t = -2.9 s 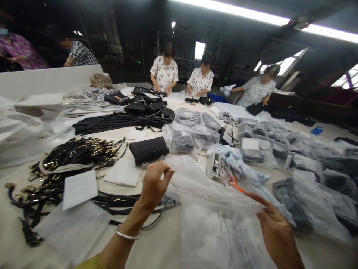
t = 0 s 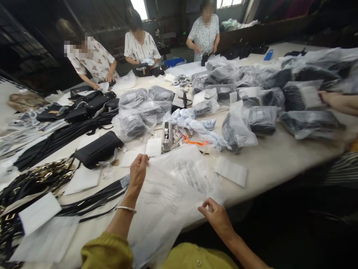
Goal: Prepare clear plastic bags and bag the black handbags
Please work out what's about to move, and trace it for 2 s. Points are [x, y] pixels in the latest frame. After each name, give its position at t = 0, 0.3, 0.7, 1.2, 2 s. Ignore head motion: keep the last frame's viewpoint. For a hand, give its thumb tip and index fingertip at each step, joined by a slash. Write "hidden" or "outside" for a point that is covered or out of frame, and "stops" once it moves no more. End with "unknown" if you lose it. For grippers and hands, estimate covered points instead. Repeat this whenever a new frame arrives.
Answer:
clear plastic bag: [162, 209] [174, 204] [164, 193] [162, 176] [162, 176]
left hand: [147, 155]/[149, 161] [186, 161]/[186, 166] [195, 197]/[198, 183] [179, 189]/[177, 176] [157, 177]/[154, 169]
right hand: [200, 209]/[204, 212] [203, 200]/[208, 182] [196, 183]/[198, 188] [187, 170]/[188, 162] [182, 162]/[184, 153]

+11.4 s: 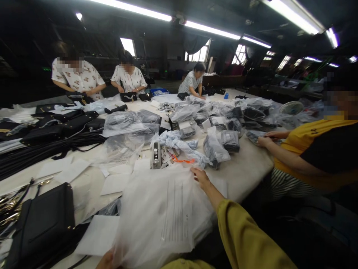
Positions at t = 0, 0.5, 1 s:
right hand: [191, 166]/[191, 170] [173, 160]/[172, 164] [186, 209]/[191, 210]

